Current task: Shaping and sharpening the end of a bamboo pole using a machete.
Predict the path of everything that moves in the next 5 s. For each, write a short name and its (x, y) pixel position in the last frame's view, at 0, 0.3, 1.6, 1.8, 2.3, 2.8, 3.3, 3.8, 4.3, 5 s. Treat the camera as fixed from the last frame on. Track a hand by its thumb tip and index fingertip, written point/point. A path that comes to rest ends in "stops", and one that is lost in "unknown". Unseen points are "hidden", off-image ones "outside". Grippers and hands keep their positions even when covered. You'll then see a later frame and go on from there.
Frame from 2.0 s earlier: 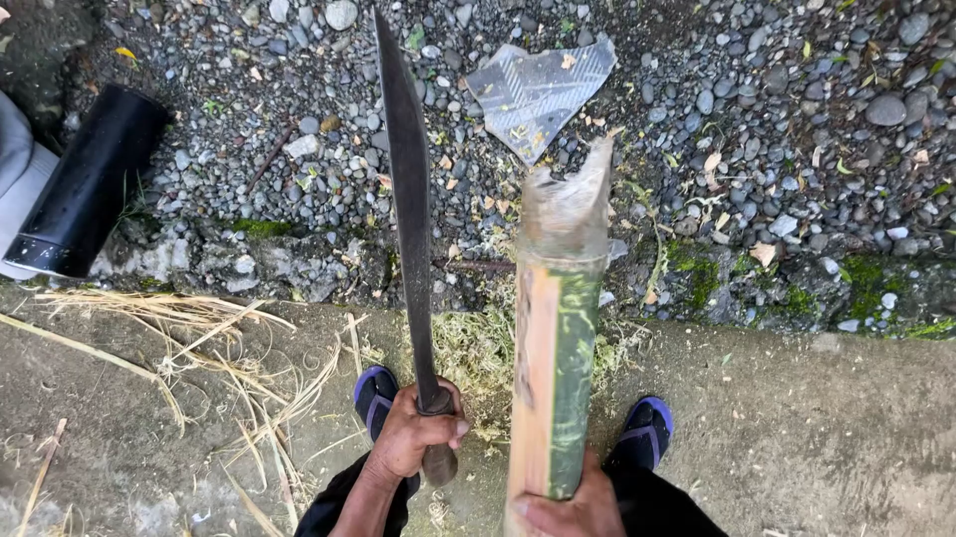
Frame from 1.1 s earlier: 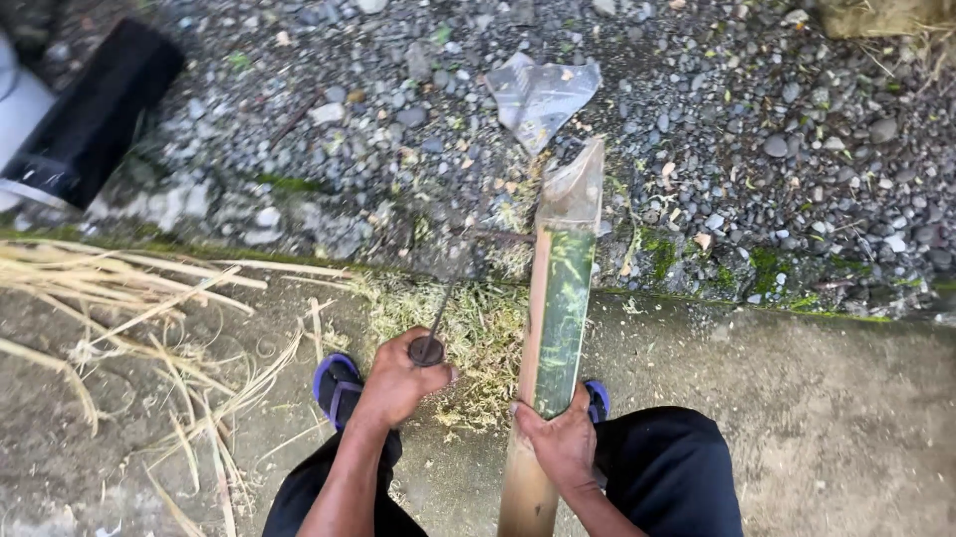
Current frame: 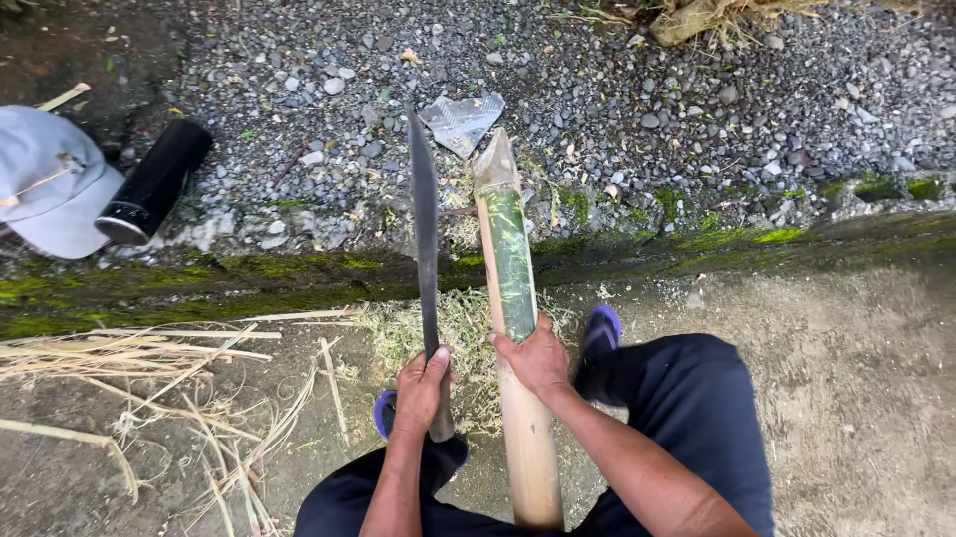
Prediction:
machete: (427, 268) (444, 269) (464, 193) (456, 192) (454, 273) (454, 367) (460, 192) (457, 312) (462, 280) (470, 339)
bamboo pole: (517, 321) (511, 312) (499, 312) stops
left hand: (440, 349)/(449, 359) (432, 331)/(442, 357) (455, 199)/(435, 217) (454, 200)/(432, 222) (448, 283)/(425, 305) (445, 376)/(422, 401) (460, 194)/(438, 221) (454, 316)/(430, 339) (459, 285)/(436, 315) (465, 345)/(440, 370)
right hand: (493, 337)/(530, 319) (524, 313)/(539, 296) (531, 162)/(542, 135) (527, 159)/(540, 134) (521, 240)/(539, 217) (524, 335)/(545, 317) (529, 161)/(538, 123) (526, 276)/(544, 242) (532, 246)/(547, 219) (542, 303)/(559, 272)

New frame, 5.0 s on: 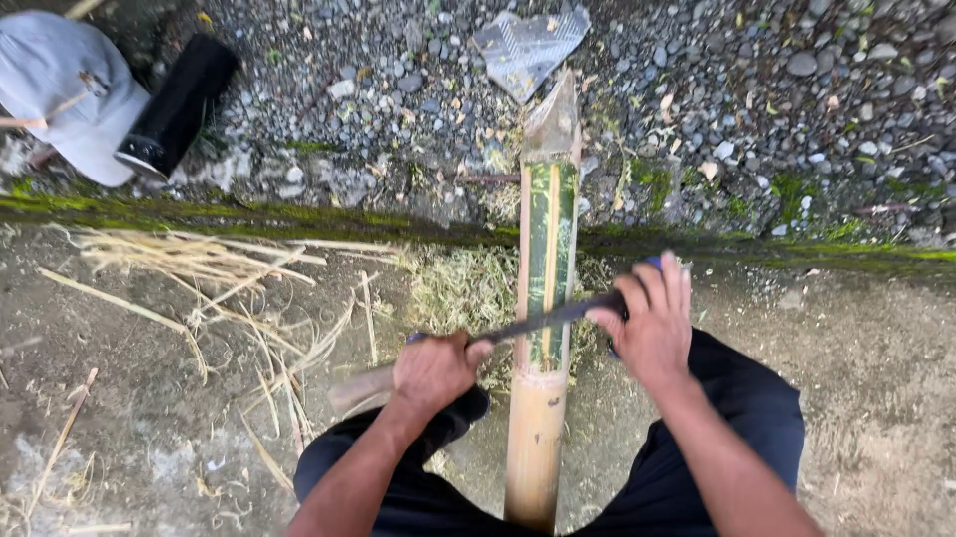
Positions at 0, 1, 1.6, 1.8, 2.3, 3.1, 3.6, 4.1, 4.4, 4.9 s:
machete: (497, 334) (509, 210) (493, 365) (499, 306) (499, 333) (514, 186) (509, 203) (493, 297) (483, 366) (488, 323)
left hand: (489, 344)/(459, 358) (499, 216)/(473, 241) (487, 374)/(460, 380) (492, 314)/(466, 320) (489, 342)/(463, 350) (504, 196)/(482, 219) (500, 217)/(478, 236) (484, 311)/(464, 319) (475, 376)/(453, 380) (460, 360)/(449, 368)
right hand: (587, 321)/(621, 282) (600, 184)/(638, 143) (586, 357)/(624, 319) (593, 299)/(636, 261) (588, 324)/(628, 291) (608, 149)/(641, 97) (599, 166)/(626, 114) (574, 281)/(604, 232) (571, 375)/(606, 339) outside

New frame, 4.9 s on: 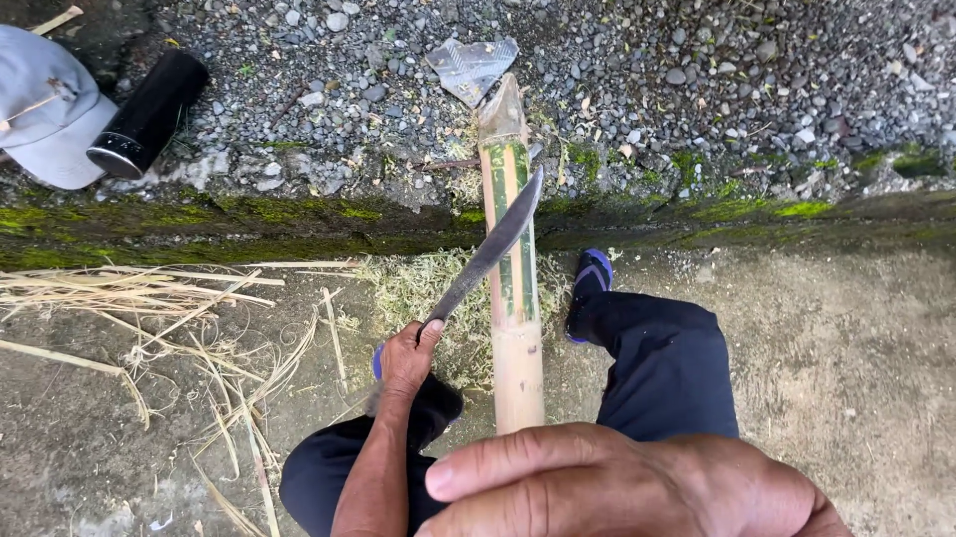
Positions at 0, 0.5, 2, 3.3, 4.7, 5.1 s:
machete: (460, 288) (458, 284) (477, 166) (482, 186) (479, 316) (484, 342)
left hand: (440, 322)/(428, 340) (440, 321)/(428, 337) (470, 176)/(446, 205) (472, 203)/(447, 227) (463, 319)/(439, 328) (470, 338)/(445, 349)

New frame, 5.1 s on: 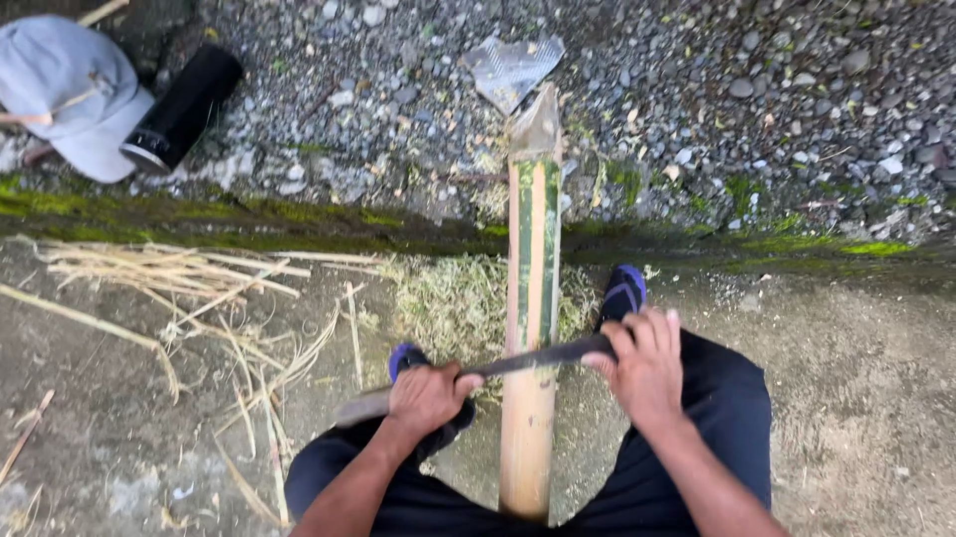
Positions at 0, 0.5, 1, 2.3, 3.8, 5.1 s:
machete: (496, 367) (496, 317) (496, 303) (491, 327) (495, 342) (496, 329)
left hand: (481, 364)/(456, 367) (487, 318)/(458, 332) (496, 300)/(461, 316) (496, 326)/(461, 333) (494, 338)/(459, 340) (495, 328)/(462, 335)
right hand: (584, 349)/(608, 312) (590, 297)/(616, 263) (593, 280)/(619, 248) (590, 326)/(618, 298) (595, 334)/(623, 307) (596, 319)/(622, 293)

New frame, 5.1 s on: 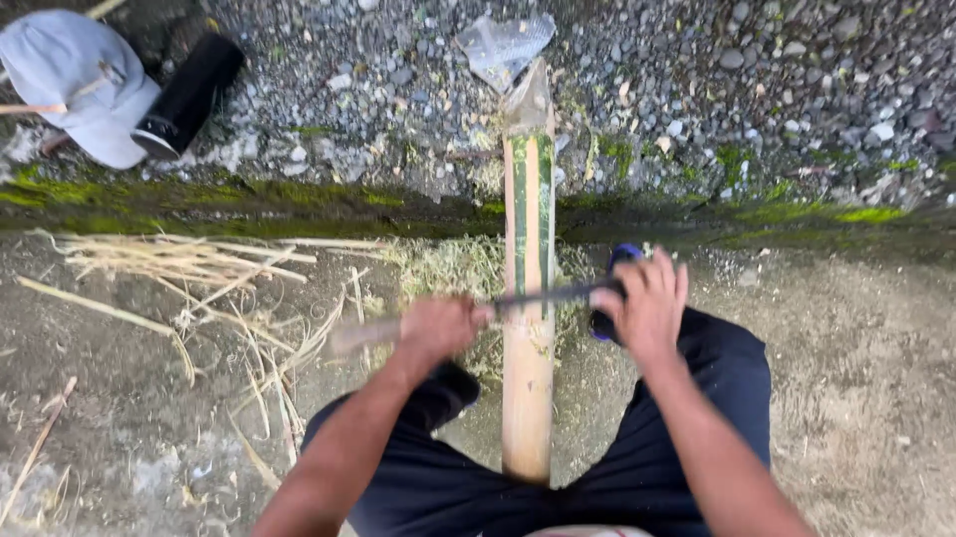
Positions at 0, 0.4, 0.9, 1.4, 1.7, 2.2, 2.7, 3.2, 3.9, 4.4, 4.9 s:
machete: (496, 304) (492, 312) (494, 244) (496, 171) (490, 278) (492, 162) (488, 318) (499, 180) (494, 197) (491, 193) (487, 244)
left hand: (495, 302)/(463, 312) (491, 307)/(459, 315) (487, 249)/(458, 266) (492, 184)/(466, 202) (484, 276)/(454, 298) (484, 180)/(459, 207) (479, 328)/(450, 344) (491, 191)/(465, 216) (488, 209)/(464, 229) (487, 201)/(463, 228) (483, 255)/(456, 272)
right hand: (593, 289)/(618, 262) (589, 295)/(619, 268) (581, 219)/(605, 185) (590, 139)/(612, 98) (582, 247)/(609, 212) (582, 127)/(597, 86) (582, 303)/(606, 274) (591, 141)/(607, 104) (591, 159)/(594, 122) (590, 158)/(601, 125) (588, 220)/(600, 186)

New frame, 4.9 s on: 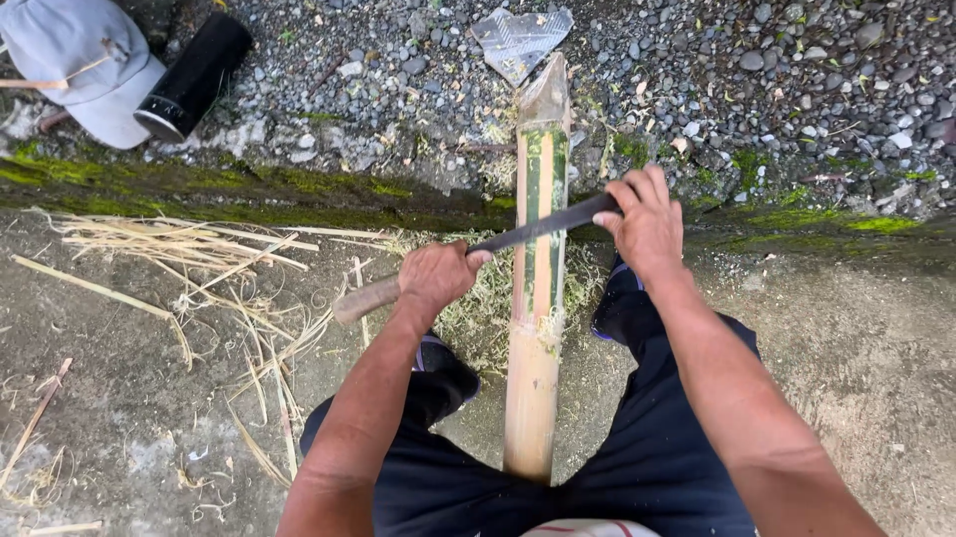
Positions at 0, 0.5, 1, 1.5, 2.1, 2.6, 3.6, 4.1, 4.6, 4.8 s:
machete: (493, 243) (494, 292) (502, 216) (503, 224) (504, 178) (500, 256) (498, 304) (504, 226) (498, 267) (501, 212)
left hand: (489, 254)/(461, 270) (487, 302)/(461, 314) (503, 209)/(474, 233) (504, 215)/(474, 236) (500, 192)/(475, 211) (494, 265)/(468, 280) (497, 302)/(466, 318) (502, 243)/(472, 260) (487, 280)/(459, 292) (495, 224)/(469, 238)
right hand: (596, 222)/(609, 190) (590, 271)/(610, 239) (606, 187)/(631, 154) (608, 197)/(630, 164) (604, 135)/(620, 91) (595, 232)/(616, 197) (603, 289)/(627, 259) (606, 230)/(628, 192) (595, 247)/(615, 217) (603, 182)/(617, 144)

